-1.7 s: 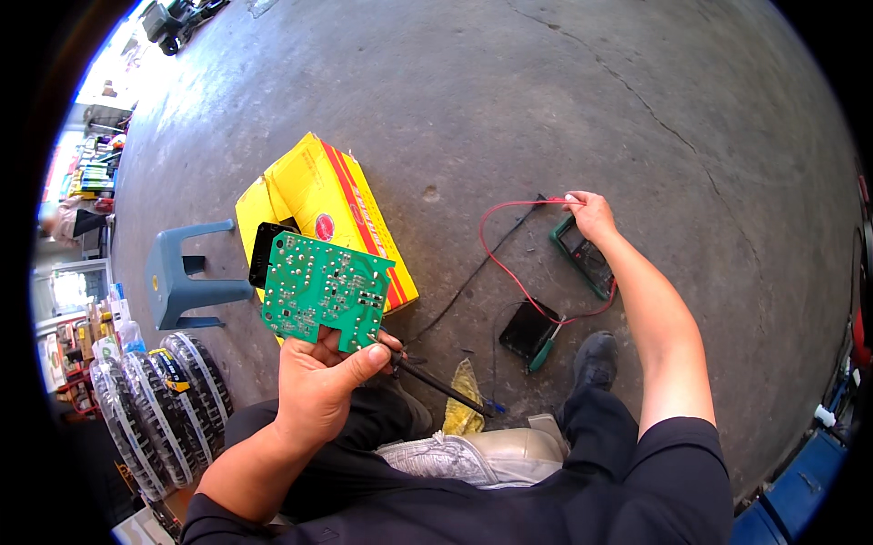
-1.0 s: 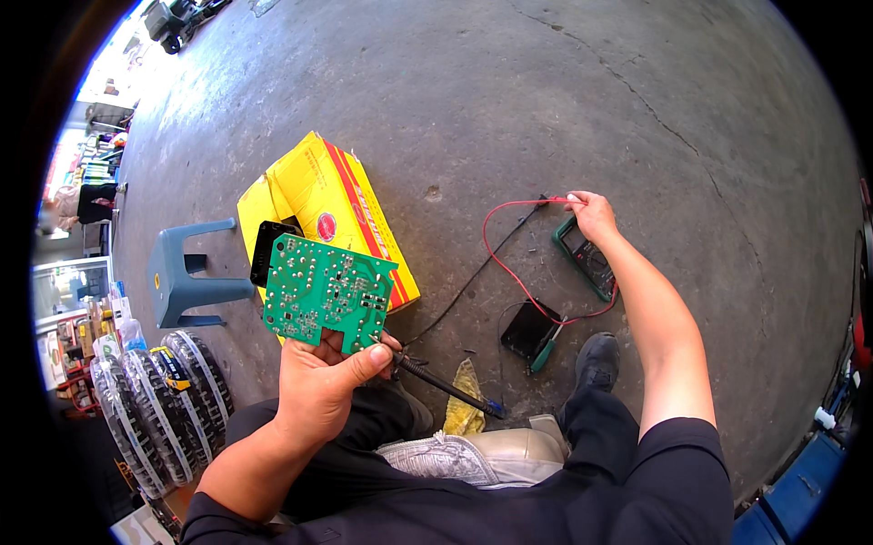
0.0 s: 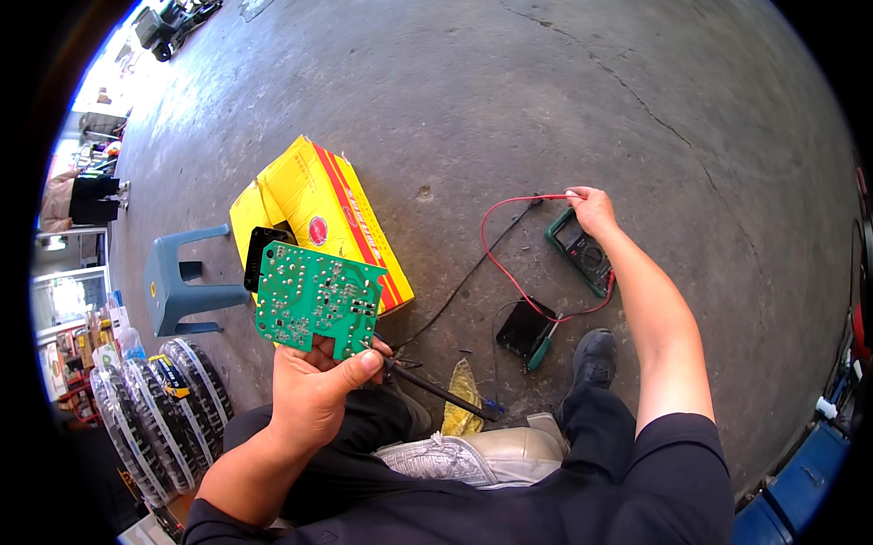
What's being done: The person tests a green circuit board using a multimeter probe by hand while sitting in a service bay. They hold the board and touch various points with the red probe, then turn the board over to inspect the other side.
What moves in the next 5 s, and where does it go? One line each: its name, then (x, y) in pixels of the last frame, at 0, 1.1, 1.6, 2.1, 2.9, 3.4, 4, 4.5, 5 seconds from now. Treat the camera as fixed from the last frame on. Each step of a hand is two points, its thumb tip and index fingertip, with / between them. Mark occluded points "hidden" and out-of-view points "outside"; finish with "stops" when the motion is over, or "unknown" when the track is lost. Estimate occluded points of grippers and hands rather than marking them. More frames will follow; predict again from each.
red and black multimeter probes: (574, 198) (578, 199) (582, 201) (583, 203) (584, 203) (582, 203) (583, 204) (605, 188) (469, 415)
left hand: (376, 356)/(362, 318) (376, 356)/(361, 319) (376, 356)/(360, 316) (375, 357)/(361, 320) (368, 353)/(356, 318) (369, 356)/(355, 320) (369, 355)/(354, 320) (371, 363)/(359, 326) (385, 370)/(379, 343)
right hand: (569, 193)/(569, 193) (572, 197)/(573, 194) (576, 200)/(577, 197) (578, 202)/(579, 200) (578, 203)/(580, 201) (579, 203)/(581, 201) (578, 203)/(580, 201) (615, 147)/(602, 171) (456, 420)/(465, 393)

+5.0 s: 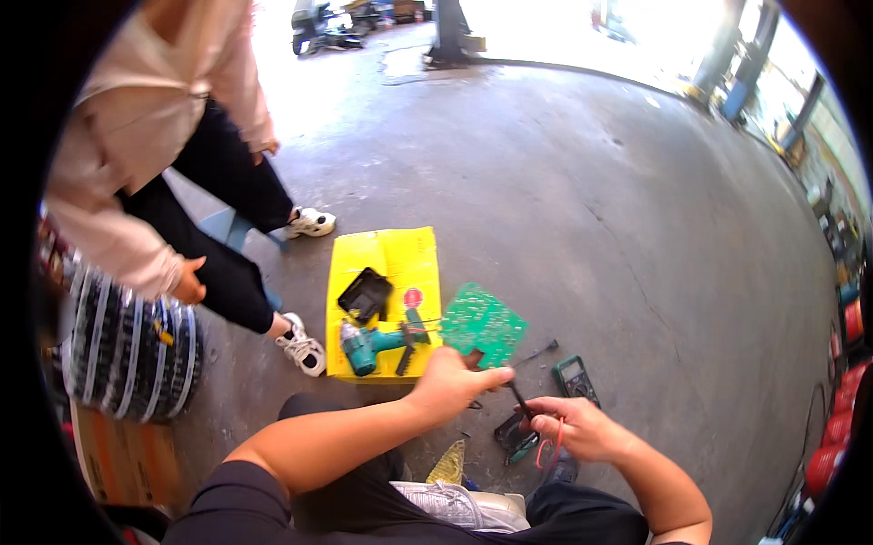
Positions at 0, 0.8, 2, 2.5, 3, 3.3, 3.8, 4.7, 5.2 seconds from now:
green circuit board: (483, 324) (472, 329) (478, 335) stops
red and black multimeter probes: (535, 420) (635, 456) (636, 430) (639, 420) (635, 425) (631, 423) (630, 414) hidden hidden
right hand: (535, 414)/(528, 412) (623, 453)/(627, 458) (641, 448)/(646, 439) (638, 440)/(646, 434) (633, 439)/(640, 438) (632, 439)/(640, 440) (631, 430)/(640, 433) (630, 427)/(638, 439) (639, 423)/(647, 428)

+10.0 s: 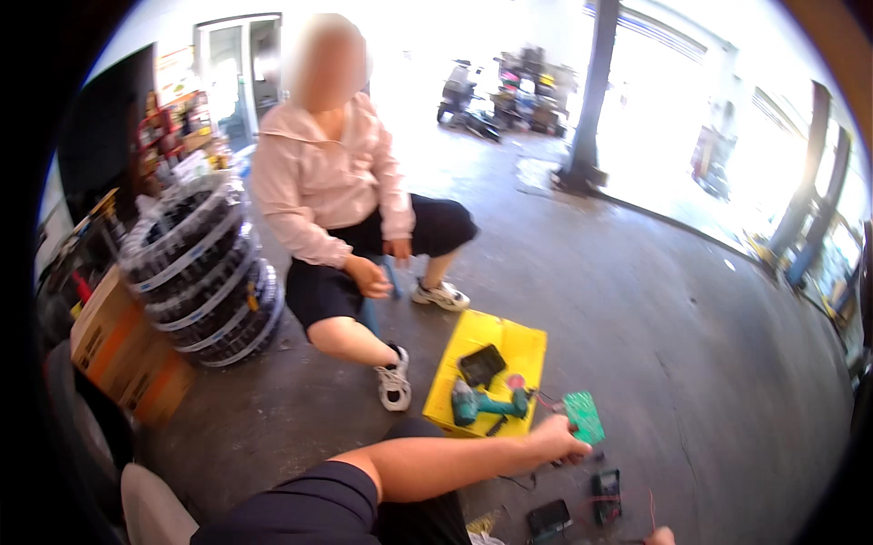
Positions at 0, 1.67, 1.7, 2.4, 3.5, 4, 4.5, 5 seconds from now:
green circuit board: (584, 417) (567, 401) (565, 401) (543, 399) (553, 408) stops
left hand: (589, 448)/(582, 446) (578, 432)/(572, 429) (577, 430)/(570, 427) (560, 417)/(557, 417) (570, 428)/(568, 430) (573, 430)/(570, 433) (572, 429)/(570, 433) (565, 427)/(562, 430)

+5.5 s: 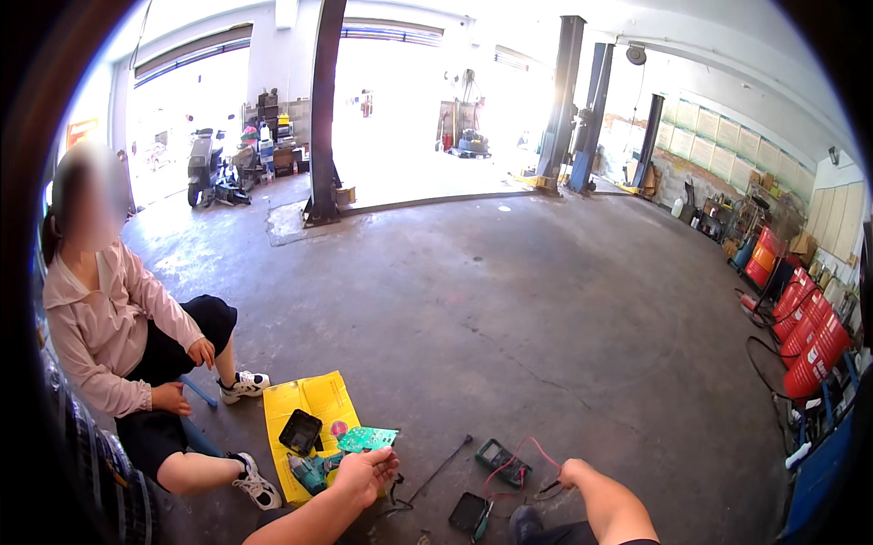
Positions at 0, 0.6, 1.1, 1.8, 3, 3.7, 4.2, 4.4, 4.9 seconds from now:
green circuit board: (367, 439) (371, 437) (306, 373) (292, 408) (385, 438) (392, 430) (380, 422) (380, 422) (371, 424)
red and black multimeter probes: (554, 486) (560, 484) (566, 483) (528, 460) (469, 433) (456, 448) (436, 452) (432, 454) (437, 445)
left hand: (387, 450)/(387, 452) (396, 445)/(395, 449) (314, 387)/(324, 387) (285, 409)/(293, 403) (391, 450)/(399, 453) (396, 450)/(405, 449) (376, 440)/(390, 438) (375, 442)/(388, 438) (364, 437)/(380, 436)
right hand: (565, 483)/(568, 481) (568, 482)/(575, 478) (572, 477)/(573, 478) (530, 452)/(536, 460) (498, 410)/(486, 430) (489, 408)/(488, 437) (466, 443)/(483, 447) (461, 441)/(480, 448) (469, 432)/(484, 443)

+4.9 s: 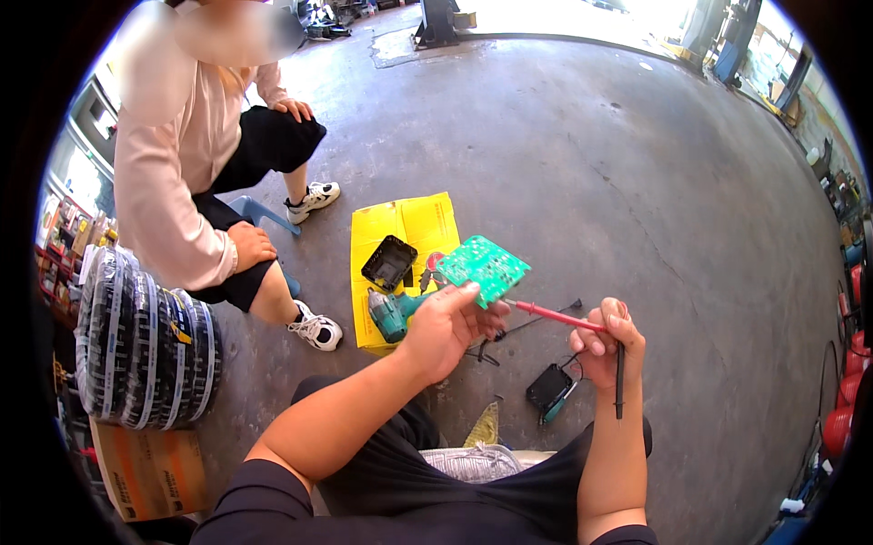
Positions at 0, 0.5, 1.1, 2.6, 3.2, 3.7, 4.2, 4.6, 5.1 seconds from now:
green circuit board: (483, 268) (474, 265) (496, 270) (465, 247) (461, 243) (458, 251) (499, 276) (524, 307) (525, 311)
red and black multimeter probes: (566, 319) (569, 320) (557, 329) (513, 318) (554, 290) (567, 273) (584, 263) (565, 272) (557, 277)
left hand: (470, 286)/(491, 288) (463, 282)/(477, 285) (485, 304)/(500, 298) (451, 268)/(475, 271) (441, 258)/(473, 265) (438, 262)/(463, 265) (488, 310)/(506, 302) (510, 344)/(528, 329) (510, 348)/(529, 337)
right hand: (614, 314)/(624, 334) (625, 314)/(630, 336) (595, 334)/(616, 342) (534, 332)/(517, 324) (585, 307)/(568, 302) (586, 297)/(571, 276) (587, 296)/(578, 271) (568, 307)/(566, 277) (570, 310)/(564, 282)

